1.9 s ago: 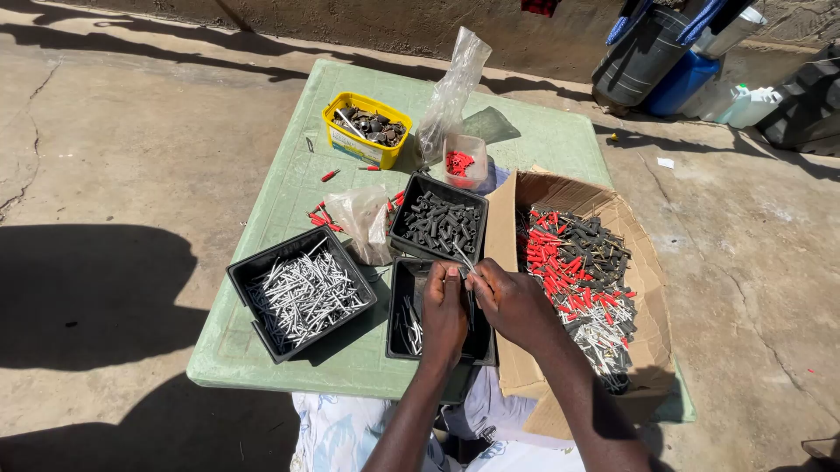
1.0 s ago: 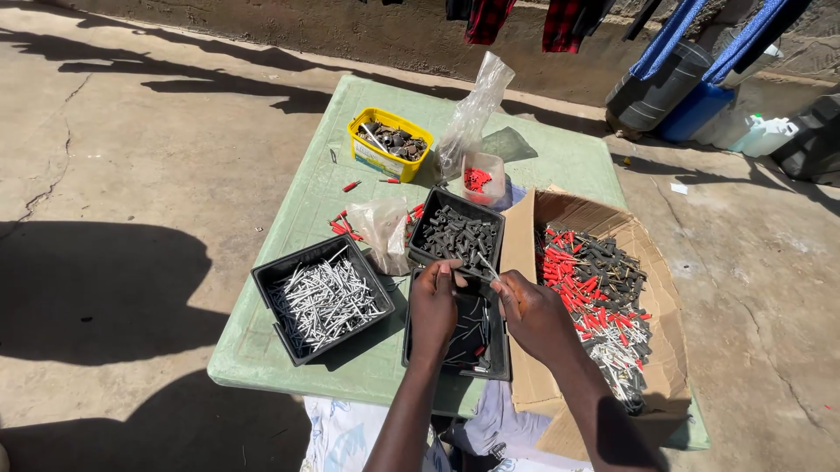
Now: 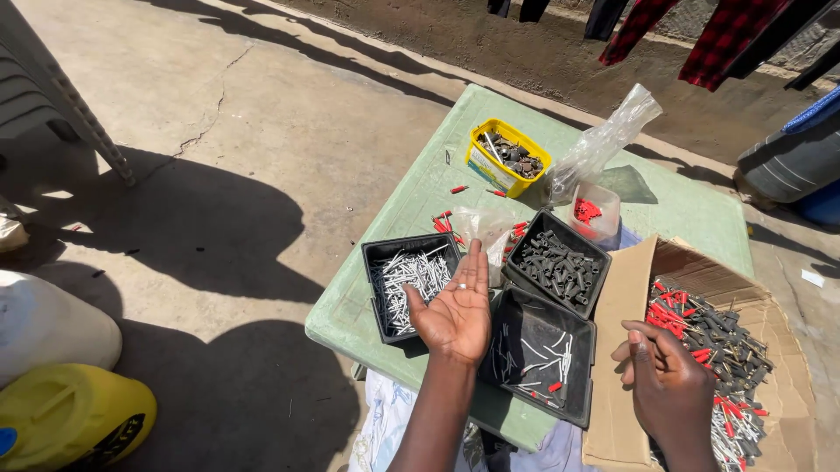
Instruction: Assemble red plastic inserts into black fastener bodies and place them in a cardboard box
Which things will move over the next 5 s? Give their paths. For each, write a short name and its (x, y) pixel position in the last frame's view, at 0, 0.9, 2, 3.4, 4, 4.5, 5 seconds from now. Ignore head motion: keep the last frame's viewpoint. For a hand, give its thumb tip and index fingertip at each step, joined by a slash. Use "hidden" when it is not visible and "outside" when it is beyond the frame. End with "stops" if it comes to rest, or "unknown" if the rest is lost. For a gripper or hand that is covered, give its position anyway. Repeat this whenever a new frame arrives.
long bent white wire piece: hidden hidden (601, 328) (664, 352) (667, 341) hidden hidden
left hand: (404, 282)/(468, 257) (523, 372)/(520, 368) (588, 344)/(609, 332) (620, 347)/(604, 363) (572, 333)/(558, 351) (554, 323)/(555, 338) (514, 287)/(561, 286)
right hand: (637, 336)/(626, 328) (613, 341)/(601, 337) (610, 344)/(612, 318) (676, 345)/(665, 345) (669, 331)/(656, 331) (544, 254)/(535, 250) (547, 343)/(547, 305)

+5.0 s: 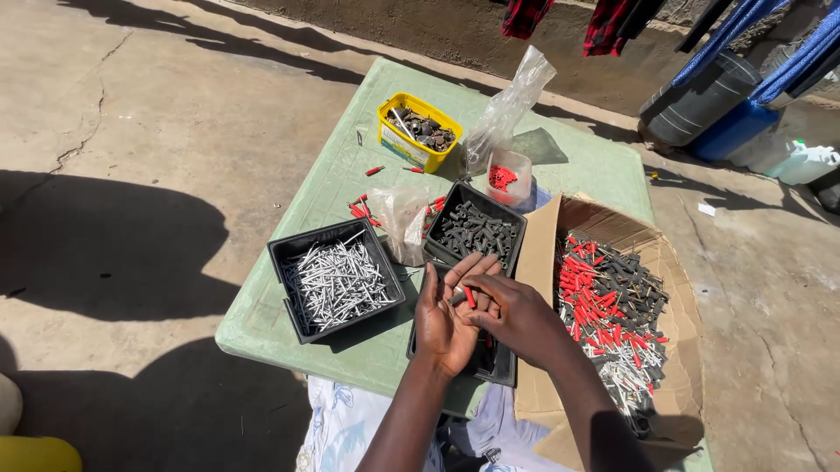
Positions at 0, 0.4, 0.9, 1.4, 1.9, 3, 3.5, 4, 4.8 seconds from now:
red plastic connector: (470, 296) (521, 269) hidden hidden hidden hidden hidden hidden hidden
short white wire piece: hidden hidden hidden hidden hidden (463, 274) (479, 283) (478, 267) (348, 250)
left hand: (429, 263)/(477, 255) (453, 272)/(480, 269) (468, 289)/(471, 268) (443, 283)/(442, 273) (457, 329)/(453, 299) (489, 282)/(487, 277) (468, 271)/(469, 270) (445, 265)/(446, 257) (325, 248)/(357, 224)
right hand: (466, 313)/(463, 275) (517, 276)/(518, 260) (564, 261)/(566, 265) (532, 263)/(533, 277) (515, 271)/(523, 284) (491, 297)/(488, 289) (495, 288)/(493, 300) (495, 284)/(498, 295) (478, 306)/(494, 290)

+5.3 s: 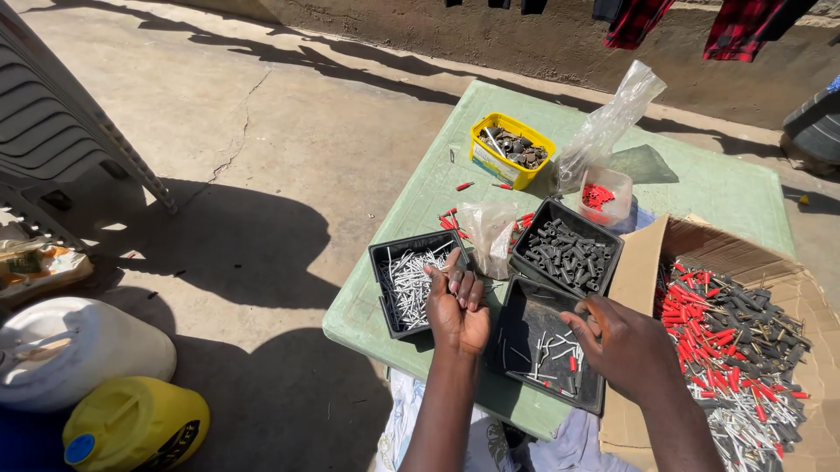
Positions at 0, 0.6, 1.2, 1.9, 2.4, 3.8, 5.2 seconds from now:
short white wire piece: hidden hidden hidden hidden (554, 283) (582, 289) hidden
left hand: (427, 265)/(458, 248) (528, 273)/(565, 271) (540, 281)/(546, 277) (566, 335)/(557, 330) (564, 292)/(564, 293) (569, 290)/(581, 299) (550, 308)/(555, 283)
right hand: (567, 321)/(585, 318) (573, 315)/(565, 299) (648, 275)/(644, 272) (609, 286)/(607, 288) (573, 308)/(577, 327) (589, 306)/(577, 295) (598, 312)/(587, 316)

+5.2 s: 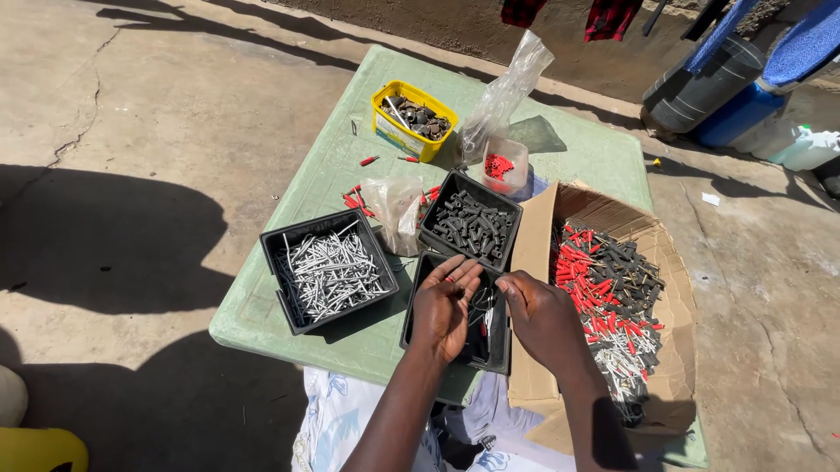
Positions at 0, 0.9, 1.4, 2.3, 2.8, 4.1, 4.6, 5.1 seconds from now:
short white wire piece: hidden hidden hidden hidden hidden (505, 283) (493, 284) (487, 273)
left hand: (461, 282)/(465, 256) (618, 207)/(618, 198) (485, 171)/(497, 167) (432, 308)/(428, 312) (452, 320)/(471, 295) (497, 278)/(505, 270) (443, 259)/(453, 254) (503, 272)/(512, 280)
right hand: (504, 283)/(495, 287) (510, 290)/(519, 307) (492, 296)/(501, 303) (488, 299)/(500, 309) (489, 290)/(497, 291) (504, 287)/(496, 285) (500, 293)/(501, 302) (510, 287)/(502, 293)

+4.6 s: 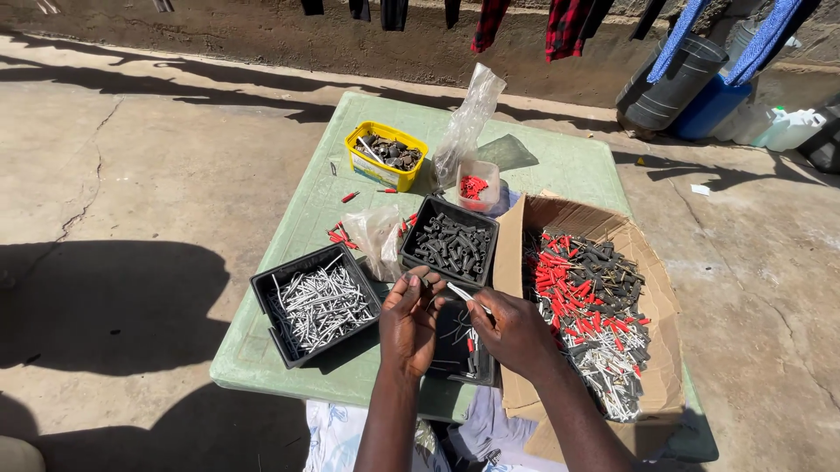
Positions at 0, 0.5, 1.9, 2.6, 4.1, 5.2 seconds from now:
red plastic connector: (471, 345) (471, 345) (471, 345) (471, 345) (458, 293) (548, 258)
left hand: (416, 278)/(427, 272) (470, 282)/(481, 289) (426, 279)/(450, 265) (440, 297)/(443, 289) (461, 292)/(468, 282) (471, 332)/(463, 306)
right hand: (470, 303)/(473, 312) (475, 295)/(470, 302) (460, 328)/(454, 298) (500, 281)/(493, 281) (492, 290)/(492, 291) (547, 271)/(546, 273)

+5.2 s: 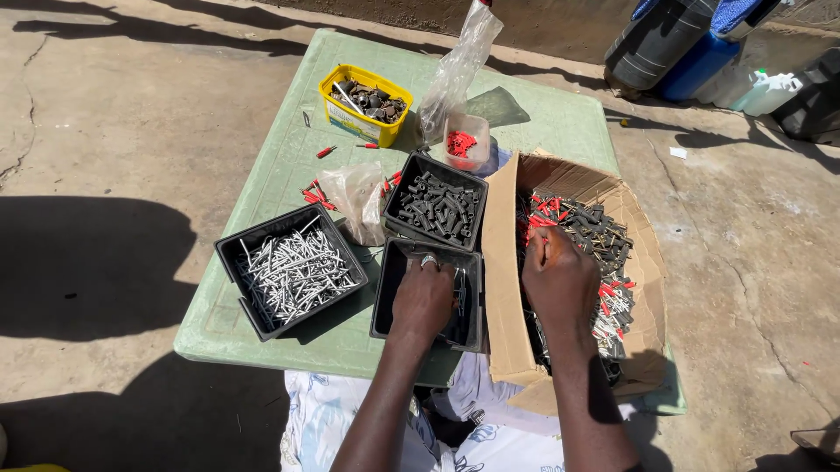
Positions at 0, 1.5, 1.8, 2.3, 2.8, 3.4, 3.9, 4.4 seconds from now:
short white wire piece: hidden hidden hidden hidden hidden (451, 278) (450, 249) (448, 263)
left hand: (455, 298)/(447, 272) (458, 322)/(465, 319) (461, 305)/(457, 289) (464, 290)/(461, 289) (445, 336)/(451, 336) (445, 270)/(457, 273) (454, 260)/(461, 249) (441, 254)/(450, 248)
right hand: (539, 236)/(537, 239) (520, 237)/(519, 248) (524, 239)/(522, 251) (523, 240)/(519, 253) (521, 240)/(516, 253) (508, 249)/(504, 251) (465, 267)/(471, 272) (459, 279)/(477, 297)

